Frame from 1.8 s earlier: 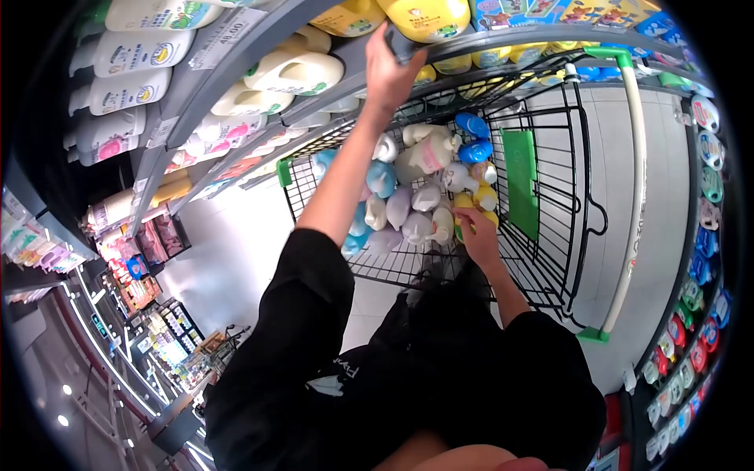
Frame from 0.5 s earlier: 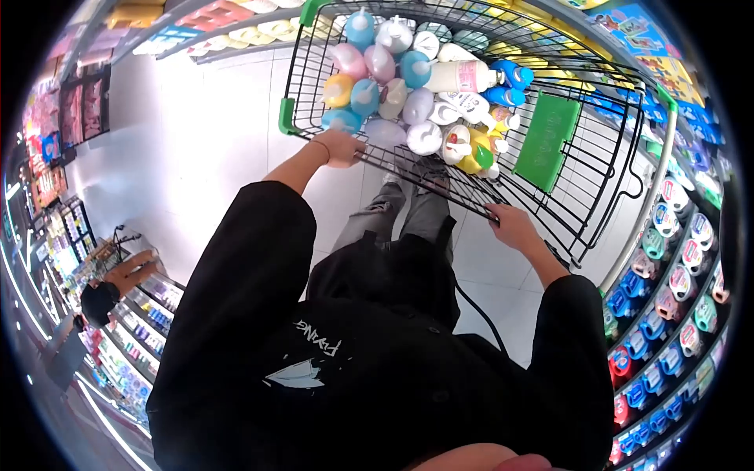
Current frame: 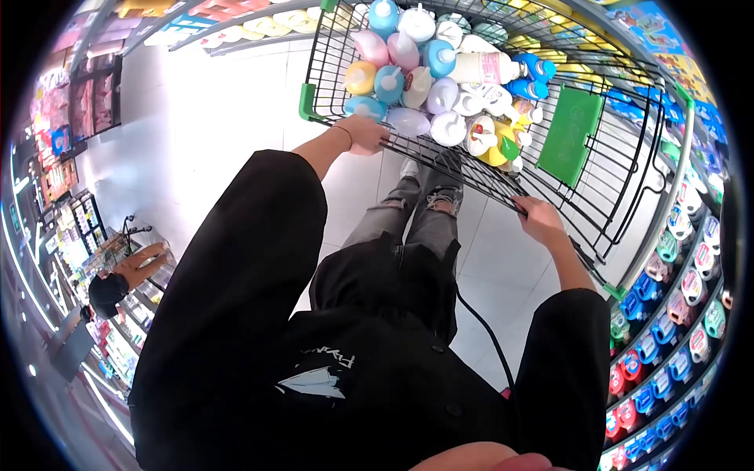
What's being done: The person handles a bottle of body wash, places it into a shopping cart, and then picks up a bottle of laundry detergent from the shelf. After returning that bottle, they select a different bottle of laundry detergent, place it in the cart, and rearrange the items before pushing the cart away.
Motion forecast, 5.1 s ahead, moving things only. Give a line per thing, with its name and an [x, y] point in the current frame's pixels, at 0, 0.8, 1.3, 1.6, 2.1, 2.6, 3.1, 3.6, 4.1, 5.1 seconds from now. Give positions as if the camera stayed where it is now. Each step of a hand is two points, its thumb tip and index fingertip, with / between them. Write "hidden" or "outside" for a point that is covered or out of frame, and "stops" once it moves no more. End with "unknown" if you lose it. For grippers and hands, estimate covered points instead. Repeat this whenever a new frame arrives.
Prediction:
black wire shopping cart with green trim: [483, 108] [479, 118] [476, 118] [478, 119] [477, 120] [477, 122] [477, 131] [481, 139] [480, 132] [480, 125]

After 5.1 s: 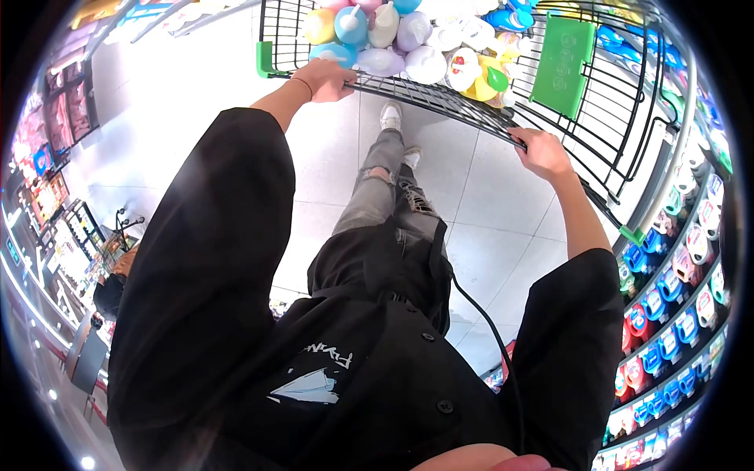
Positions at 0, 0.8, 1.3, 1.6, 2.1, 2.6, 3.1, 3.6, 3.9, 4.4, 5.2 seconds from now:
black wire shopping cart with green trim: [459, 49] [453, 45] [456, 62] [459, 69] [473, 48] [470, 39] [468, 37] [468, 28] [466, 24] [468, 20] [464, 26]
left hand: [347, 89]/[348, 83] [348, 93]/[345, 88] [350, 87]/[351, 80] [348, 81]/[348, 75] [350, 85]/[345, 81] [349, 81]/[344, 76] [348, 78]/[342, 74] [346, 75]/[341, 70] [346, 75]/[342, 69] [343, 71]/[340, 65] [341, 68]/[338, 63]

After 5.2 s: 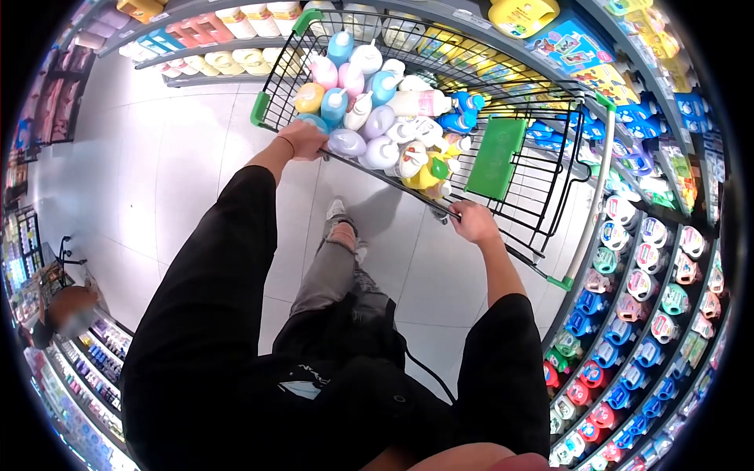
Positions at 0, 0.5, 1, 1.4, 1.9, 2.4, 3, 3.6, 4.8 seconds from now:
black wire shopping cart with green trim: [421, 127] [422, 128] [425, 131] [428, 142] [429, 141] stops
left hand: [319, 152]/[317, 147] [319, 154]/[317, 150] [322, 175]/[317, 170] [326, 196]/[325, 187] [319, 195]/[320, 192] [322, 197]/[323, 193] [322, 196]/[324, 195] stops
right hand: [454, 214]/[456, 212] [451, 217]/[457, 217] [457, 230]/[459, 226] [458, 238]/[459, 233] [460, 238]/[457, 234] [462, 236]/[458, 232] [465, 237]/[458, 231] stops

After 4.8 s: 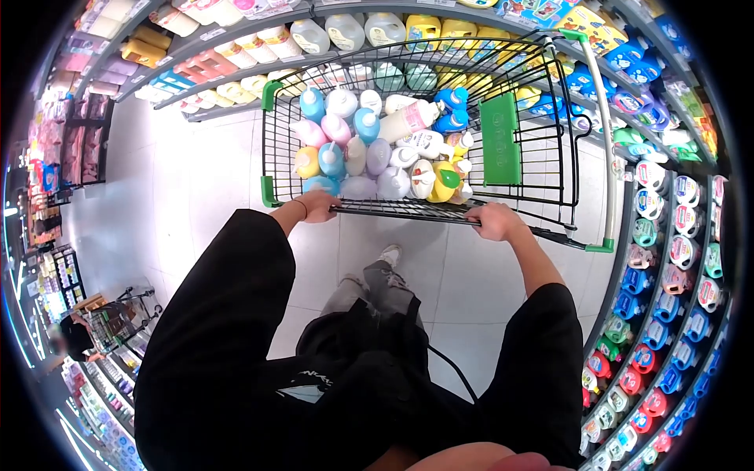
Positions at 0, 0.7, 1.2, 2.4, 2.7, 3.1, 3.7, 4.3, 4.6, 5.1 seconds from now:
small cream bottle: [399, 104] [399, 104] [399, 104] [399, 104] [399, 104] [405, 111] [404, 115] [403, 112] [412, 106] [422, 148]
left hand: [333, 215]/[339, 209] [331, 215]/[338, 211] [329, 216]/[335, 210] [328, 221]/[332, 214] [372, 193]/[368, 182] [419, 125]/[414, 119] [424, 123]/[420, 112] [421, 139]/[421, 122] [416, 138]/[420, 123] [385, 157]/[387, 148]
right hand: [479, 226]/[472, 221] [475, 229]/[459, 215] [471, 234]/[456, 214] [418, 125]/[415, 120] [418, 101]/[420, 97] [412, 111]/[422, 106] [413, 120]/[414, 113] [419, 115]/[417, 104] [427, 106]/[426, 97] [447, 164]/[449, 143]

